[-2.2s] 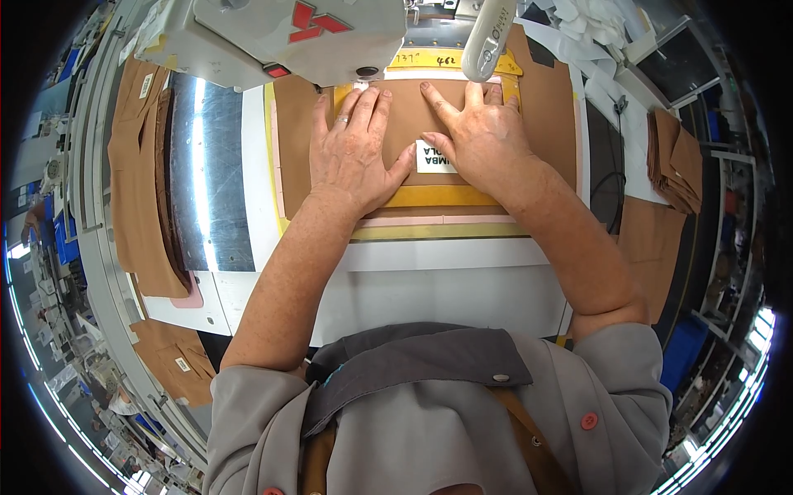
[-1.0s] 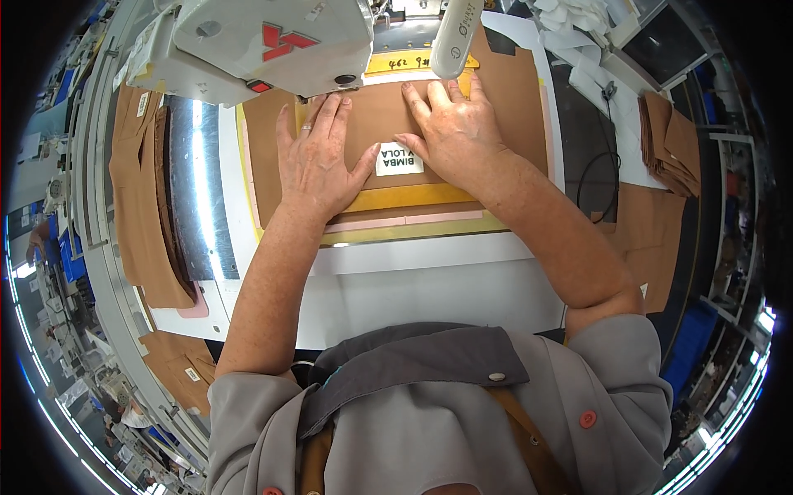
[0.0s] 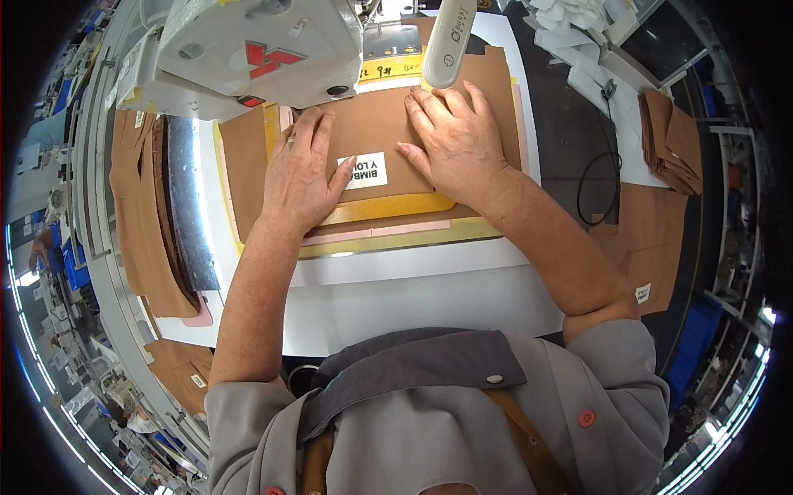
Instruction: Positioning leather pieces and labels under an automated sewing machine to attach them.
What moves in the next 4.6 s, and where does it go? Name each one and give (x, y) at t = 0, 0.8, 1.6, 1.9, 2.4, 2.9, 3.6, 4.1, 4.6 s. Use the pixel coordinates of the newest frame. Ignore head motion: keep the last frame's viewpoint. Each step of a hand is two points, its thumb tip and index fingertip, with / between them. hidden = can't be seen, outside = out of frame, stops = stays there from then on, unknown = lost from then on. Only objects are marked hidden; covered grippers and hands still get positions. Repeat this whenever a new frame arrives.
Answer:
brown panel with pocket and white label: (357, 146) (340, 152) (321, 156) (314, 157) stops
left hand: (349, 157)/(332, 109) (374, 161)/(346, 114) (364, 165)/(360, 116) (362, 166)/(358, 116) (363, 164)/(358, 113) (364, 164)/(362, 116) (363, 164)/(359, 124) (358, 167)/(358, 120) (356, 168)/(357, 123)
right hand: (403, 145)/(415, 100) (384, 152)/(389, 106) (374, 157)/(372, 114) (375, 160)/(371, 113) (375, 163)/(371, 114) (380, 153)/(372, 114) (378, 145)/(368, 120) (380, 147)/(367, 120) (378, 159)/(366, 131)

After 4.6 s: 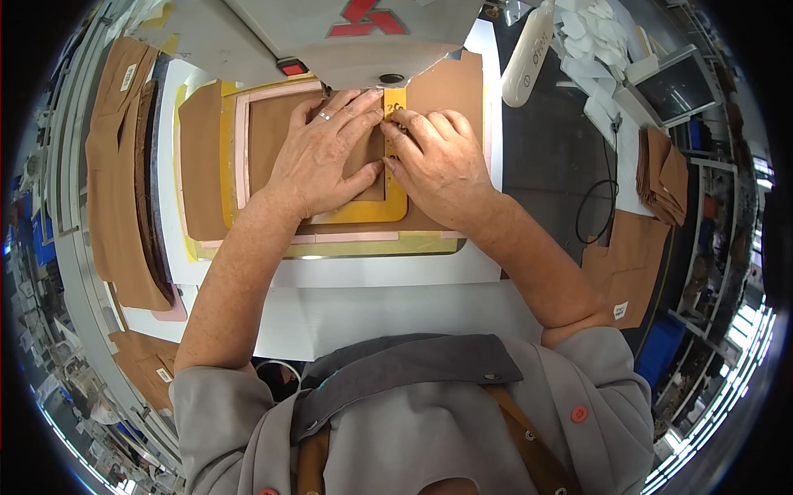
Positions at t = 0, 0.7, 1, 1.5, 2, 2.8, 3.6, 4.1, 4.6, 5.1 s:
left hand: (366, 164)/(375, 116) (365, 159)/(378, 116) (366, 156)/(378, 113) (374, 176)/(384, 111) (373, 173)/(387, 103) (365, 165)/(386, 106) (347, 188)/(385, 106) (358, 187)/(386, 105) (343, 175)/(354, 117) (348, 212)/(361, 197)
right hand: (394, 158)/(388, 127) (395, 172)/(390, 154) (390, 193)/(396, 180) (402, 209)/(397, 197) (399, 206)/(392, 189) (406, 204)/(390, 194) (401, 208)/(386, 194) (384, 190)/(387, 180) (388, 184)/(392, 180) (399, 184)/(393, 178)

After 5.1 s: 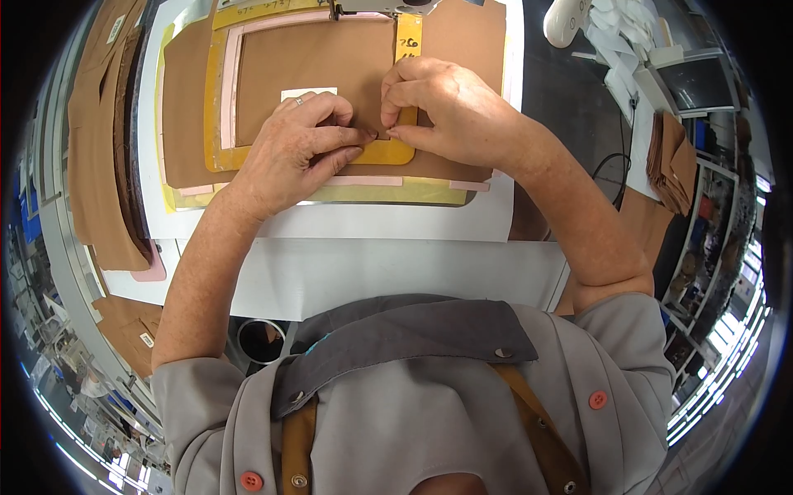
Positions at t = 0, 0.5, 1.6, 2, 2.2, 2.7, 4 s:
left hand: (346, 154)/(362, 138) (354, 132)/(352, 125) (367, 135)/(356, 120) (361, 128)/(353, 111) (376, 133)/(368, 118) (360, 134)/(373, 123) (373, 99)/(388, 62)
right hand: (406, 126)/(399, 119) (401, 126)/(399, 120) (421, 127)/(428, 122) (421, 126)/(430, 122) (421, 127)/(429, 122) (399, 159)/(401, 146) (400, 159)/(398, 143)

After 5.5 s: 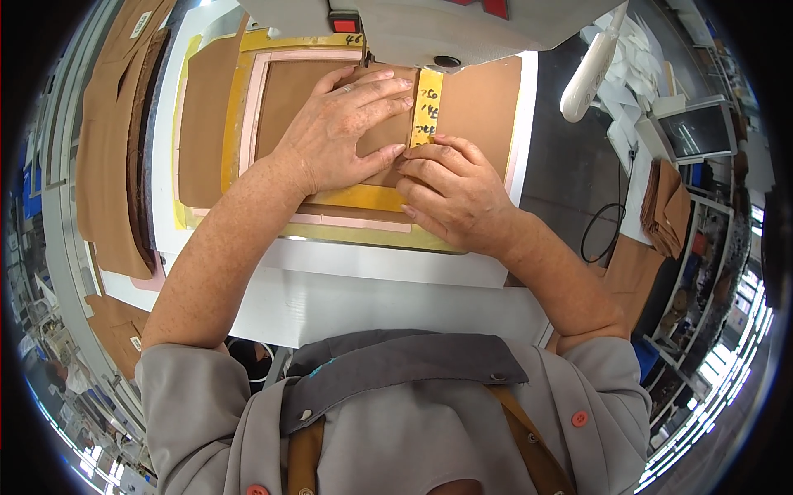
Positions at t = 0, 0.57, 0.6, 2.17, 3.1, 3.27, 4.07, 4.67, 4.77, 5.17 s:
brown panel with pocket and white label: (342, 124) (341, 123) (341, 123) (351, 87) (350, 58) (352, 56) (349, 50) (349, 61) (347, 57) (352, 50)
left hand: (387, 145)/(408, 102) (388, 145)/(412, 101) (388, 146)/(412, 101) (397, 115)/(412, 92) (387, 111)/(404, 86) (391, 106)/(407, 81) (396, 109)/(404, 79) (370, 99)/(369, 71) (353, 109)/(352, 75) (251, 188)/(237, 150)
right hand: (411, 207)/(406, 189) (411, 207)/(404, 188) (411, 207)/(404, 188) (414, 169)/(408, 153) (413, 135)/(412, 117) (415, 131)/(416, 116) (430, 123)/(430, 94) (446, 110)/(435, 82) (443, 113)/(432, 85) (440, 109)/(428, 80)

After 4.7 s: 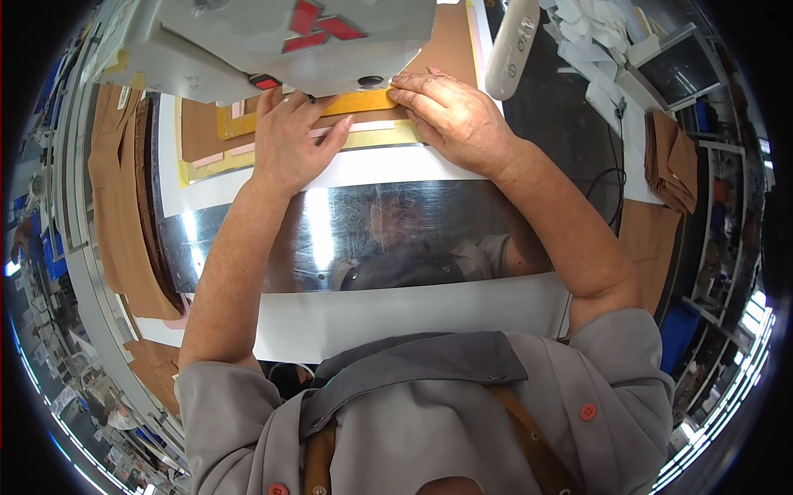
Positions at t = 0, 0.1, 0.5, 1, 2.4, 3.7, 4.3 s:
brown panel with pocket and white label: (312, 94) (309, 91) (311, 84) (304, 85) (418, 53) (438, 126) (415, 201)
left hand: (342, 124)/(334, 97) (327, 136)/(319, 105) (254, 225)/(235, 194) (254, 236)/(219, 209) (259, 221)/(248, 197) (290, 181)/(290, 179) (460, 285)/(484, 265)
right hand: (414, 116)/(394, 93) (411, 120)/(392, 96) (408, 117)/(389, 93) (404, 126)/(385, 97) (527, 121)/(550, 96) (539, 189)/(553, 198) (480, 222)/(504, 191)

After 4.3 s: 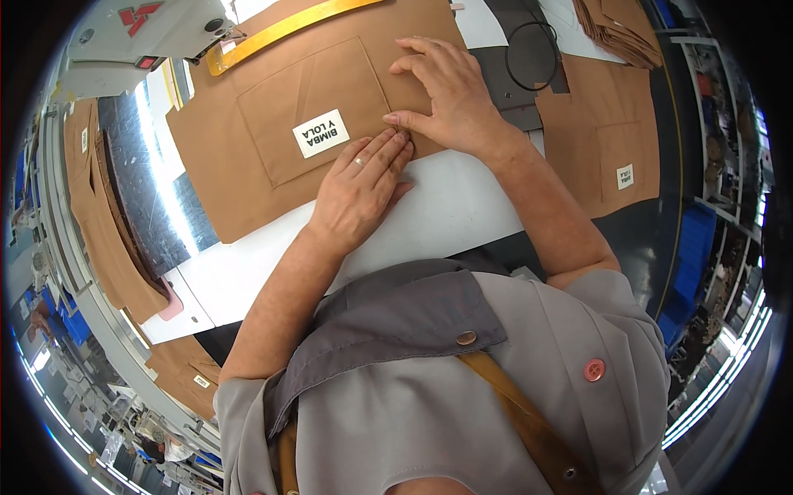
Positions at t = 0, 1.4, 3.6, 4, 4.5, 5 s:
brown panel with pocket and white label: (315, 111) (316, 114) (328, 112) (329, 111) (329, 108) (502, 117)
left hand: (399, 184)/(409, 151) (396, 176)/(413, 152) (230, 233)/(223, 231) (236, 221)/(226, 218) (239, 190)/(236, 184) (367, 210)/(341, 156)
right hand: (393, 112)/(402, 71) (381, 108)/(393, 67) (481, 130)/(498, 120) (478, 129)/(495, 119) (456, 91)/(485, 90) (621, 91)/(619, 86)

